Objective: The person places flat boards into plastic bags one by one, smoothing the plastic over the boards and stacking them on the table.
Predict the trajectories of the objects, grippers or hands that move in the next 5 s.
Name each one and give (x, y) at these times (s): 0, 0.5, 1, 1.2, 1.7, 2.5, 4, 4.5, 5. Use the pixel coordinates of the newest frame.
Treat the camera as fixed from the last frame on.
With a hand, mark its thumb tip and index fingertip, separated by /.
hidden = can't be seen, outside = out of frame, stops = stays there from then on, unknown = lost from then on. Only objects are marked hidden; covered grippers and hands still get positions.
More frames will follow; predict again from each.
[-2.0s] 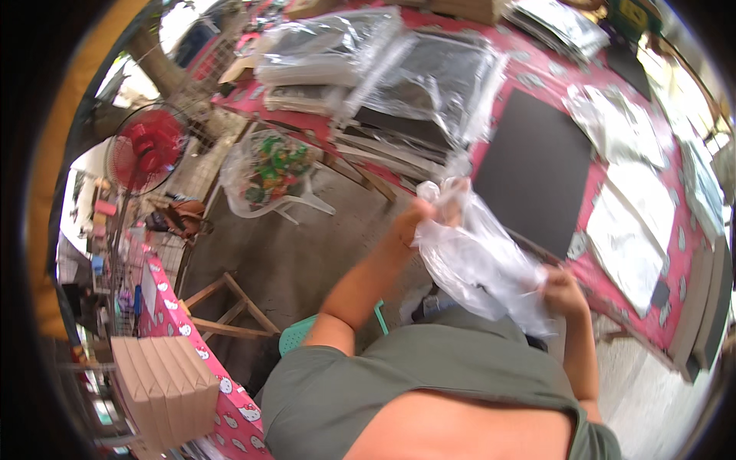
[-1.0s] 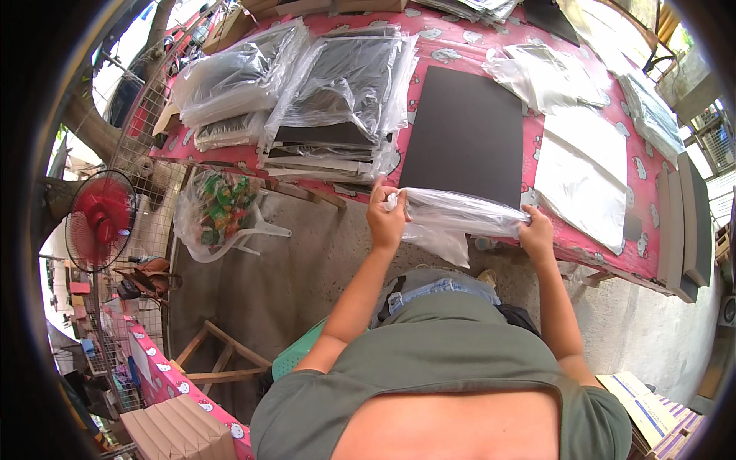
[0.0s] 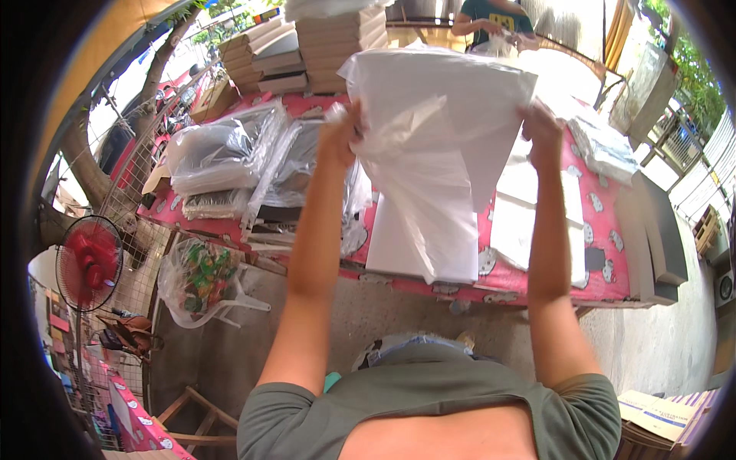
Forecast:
black-and-white flat board: (443, 127) (441, 161) (437, 257) (434, 267) (367, 205) (315, 172) stops
clear plastic bag: (443, 92) (440, 137) (434, 236) (434, 252) (368, 200) (317, 172) stops
clear plastic bag: (412, 190) (400, 250) (376, 338) (384, 354) (374, 304) (331, 286) (401, 277) (433, 296) (430, 302)
left hand: (359, 106)/(363, 111) (390, 165)/(378, 166) (382, 282)/(370, 263) (361, 314)/(363, 292) (300, 236)/(295, 215) (322, 266)/(313, 229) (342, 245)/(352, 253) (361, 287)/(367, 308) (377, 310)/(391, 300)
right hand: (522, 117)/(520, 118) (501, 152)/(501, 151) (483, 285)/(495, 249) (498, 311)/(504, 278) (433, 267)/(426, 241) (349, 277)/(333, 240) (443, 238)/(447, 236) (485, 264)/(476, 272) (482, 274)/(473, 282)

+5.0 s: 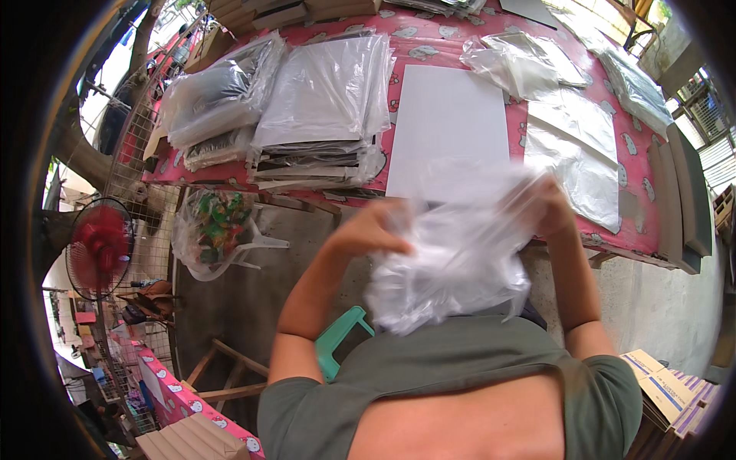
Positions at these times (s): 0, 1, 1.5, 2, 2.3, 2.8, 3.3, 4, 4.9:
black-and-white flat board: (451, 130) (451, 131) (458, 179) (463, 57) (469, 49) (460, 196) (465, 158) (334, 90) (334, 90)
clear plastic bag: (462, 236) (459, 207) (457, 258) (456, 19) (468, 41) (459, 180) (466, 146) (336, 86) (336, 86)
clear plastic bag: hidden (436, 244) (441, 201) (445, 143) (442, 162) (426, 267) (424, 271) (345, 228) (472, 207)
left hand: (401, 246)/(417, 233) (400, 182)/(397, 182) (384, 231)/(383, 233) (374, 58)/(381, 64) (403, 110)/(384, 103) (407, 259)/(399, 238) (395, 244)/(376, 213) (309, 209)/(305, 176) (388, 176)/(382, 180)
right hand: (520, 205)/(509, 213) (518, 200)/(523, 195) (539, 245)/(534, 238) (563, 79)/(558, 88) (527, 109)/(524, 102) (517, 236)/(513, 227) (509, 265)/(518, 234) (354, 210)/(329, 155) (529, 158)/(529, 156)

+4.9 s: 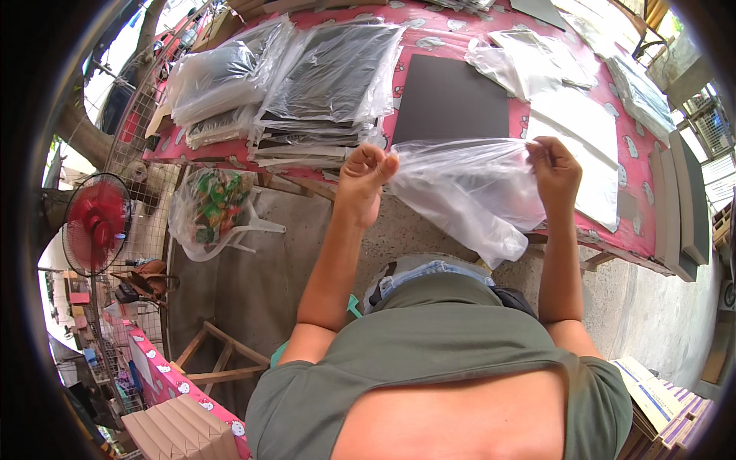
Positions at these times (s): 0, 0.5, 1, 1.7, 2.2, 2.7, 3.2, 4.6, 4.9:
black-and-white flat board: (452, 117) (452, 117) (452, 117) (452, 117) (459, 121) (471, 145) (462, 24) (459, 184) (459, 165)
clear plastic bag: (469, 190) (426, 217) (434, 227) (470, 223) (451, 194) (470, 181) outside (458, 182) (458, 164)
left hand: (387, 154)/(380, 158) (384, 174)/(399, 193) (371, 201)/(399, 200) (385, 212)/(397, 208) (398, 169)/(393, 177) (342, 150)/(352, 136) outside (396, 245)/(397, 236) (384, 229)/(379, 214)
right hand: (528, 146)/(529, 145) (498, 246)/(499, 246) (507, 230)/(501, 227) (539, 197)/(531, 194) (509, 196)/(512, 187) (584, 160)/(591, 128) (556, 8)/(559, 16) (523, 252)/(520, 247) (510, 255)/(509, 252)

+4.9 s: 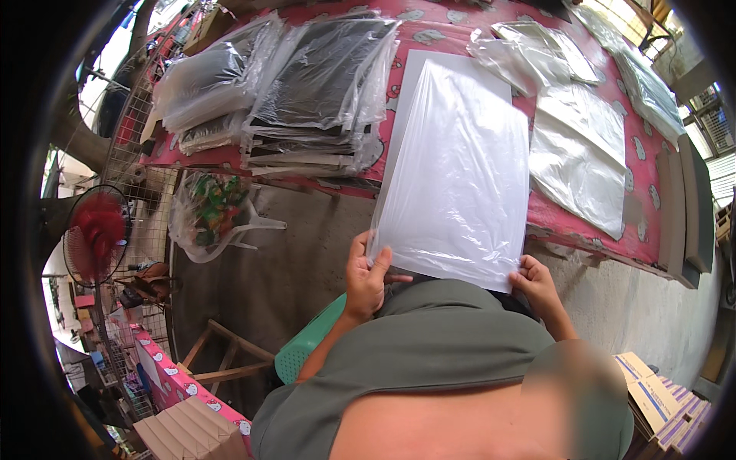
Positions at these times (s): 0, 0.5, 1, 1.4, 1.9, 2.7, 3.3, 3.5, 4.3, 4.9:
black-and-white flat board: (458, 175) (303, 56) (319, 74) stops
clear plastic bag: (457, 172) (303, 54) (320, 71) stops
clear plastic bag: (514, 60) (514, 60) (512, 61) (464, 97) (488, 134) (447, 130) (503, 139) (494, 114) (465, 114) (474, 163)
clear plastic bag: hidden hidden hidden hidden hidden hidden hidden hidden (429, 195) (379, 246)
left hand: (379, 244)/(374, 228) (254, 126)/(244, 123) (370, 104)/(328, 68) (444, 73)/(448, 66) (378, 72)/(377, 55) (338, 76)/(330, 55) (460, 86)/(461, 80) (479, 97)/(471, 80) (369, 76)/(363, 72) (351, 123)/(370, 115)
right hand: (509, 267)/(508, 264) (427, 153)/(431, 150) (491, 82)/(488, 77) (532, 48)/(507, 51) (614, 89)/(602, 85) (553, 87)/(551, 88) (531, 87)/(554, 31) (497, 50)/(509, 35) (567, 85)/(565, 94) (597, 103)/(592, 91)

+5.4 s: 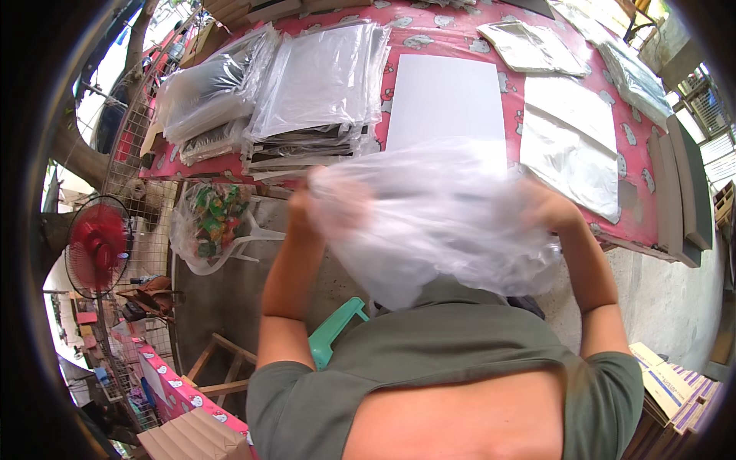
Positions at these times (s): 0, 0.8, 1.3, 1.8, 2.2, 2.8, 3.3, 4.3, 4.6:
black-and-white flat board: (447, 118) (447, 118) (450, 128) (446, 157) (456, 31) (453, 142) (455, 164) (360, 59) (326, 72)
clear plastic bag: (431, 219) (466, 235) (450, 203) (452, 228) (448, 11) (453, 133) (454, 163) (363, 52) (329, 66)
clear plastic bag: (385, 276) (386, 272) (411, 237) (423, 171) (432, 111) (443, 222) (435, 250) (362, 203) (335, 204)
left hand: (320, 201)/(337, 213) (389, 240)/(392, 239) (393, 179)/(386, 181) (364, 202)/(364, 177) (351, 45)/(364, 49) (389, 194)/(381, 184) (401, 221)/(393, 213) (290, 140)/(260, 133) (268, 159)/(272, 147)
right hand: (519, 217)/(504, 201) (534, 196)/(524, 193) (512, 203)/(513, 188) (560, 206)/(553, 180) (541, 46)/(535, 54) (510, 186)/(510, 181) (516, 243)/(518, 238) (423, 119)/(429, 121) (360, 103)/(375, 98)

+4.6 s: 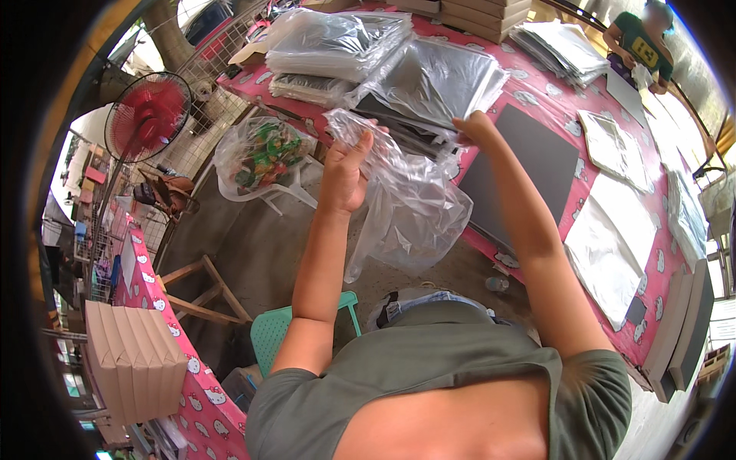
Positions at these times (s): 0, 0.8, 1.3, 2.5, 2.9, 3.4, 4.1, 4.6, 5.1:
black-and-white flat board: (435, 84) (424, 97) stops
clear plastic bag: (405, 201) (486, 224) (482, 262) (447, 286) (481, 270) (455, 244) (399, 263) (501, 256) (495, 247)
left hand: (366, 133)/(373, 124) (482, 174)/(484, 160) (479, 209)/(485, 200) (449, 282)/(446, 288) (440, 321)/(445, 314) (418, 310)/(409, 305) (310, 256)/(342, 263) (442, 202)/(451, 205) (458, 204)/(450, 207)
right hand: (451, 125)/(464, 127) (499, 234)/(525, 203) (522, 225)/(517, 217) (459, 193)/(446, 192) (485, 216)/(466, 190) (458, 195)/(442, 177) (482, 254)/(468, 248) (566, 263)/(554, 270) (538, 259)/(540, 260)

